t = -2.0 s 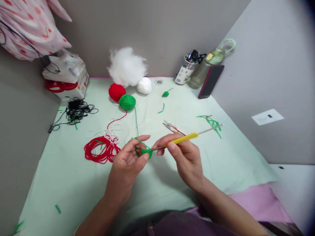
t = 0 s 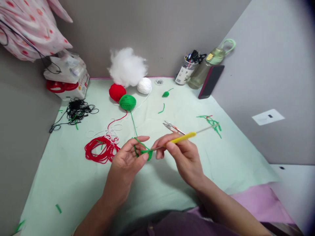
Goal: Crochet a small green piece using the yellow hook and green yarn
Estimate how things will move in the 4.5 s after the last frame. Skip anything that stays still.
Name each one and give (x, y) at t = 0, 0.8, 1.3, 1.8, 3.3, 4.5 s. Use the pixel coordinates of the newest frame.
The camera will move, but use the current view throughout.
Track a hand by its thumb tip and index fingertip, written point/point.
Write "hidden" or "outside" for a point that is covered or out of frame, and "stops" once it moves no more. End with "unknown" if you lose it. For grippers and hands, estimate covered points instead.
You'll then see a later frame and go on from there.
yellow crochet hook: (183, 138) (163, 178) (179, 136) (186, 154) (177, 134) (170, 181)
left hand: (150, 151)/(146, 139) (149, 146)/(145, 133) (149, 150)/(149, 138) (149, 152)/(146, 139) (149, 149)/(147, 138) (150, 148)/(147, 133)
right hand: (166, 144)/(157, 148) (153, 158)/(143, 154) (164, 139)/(156, 143) (164, 154)/(153, 152) (166, 138)/(157, 140) (156, 158)/(144, 158)

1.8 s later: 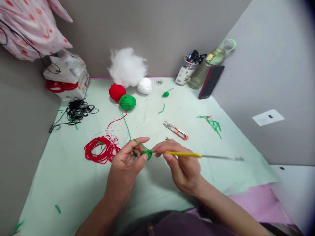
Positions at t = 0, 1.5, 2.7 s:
yellow crochet hook: (186, 155) (177, 134) (170, 182)
right hand: (164, 154)/(153, 152) (166, 138)/(158, 141) (156, 159)/(144, 159)

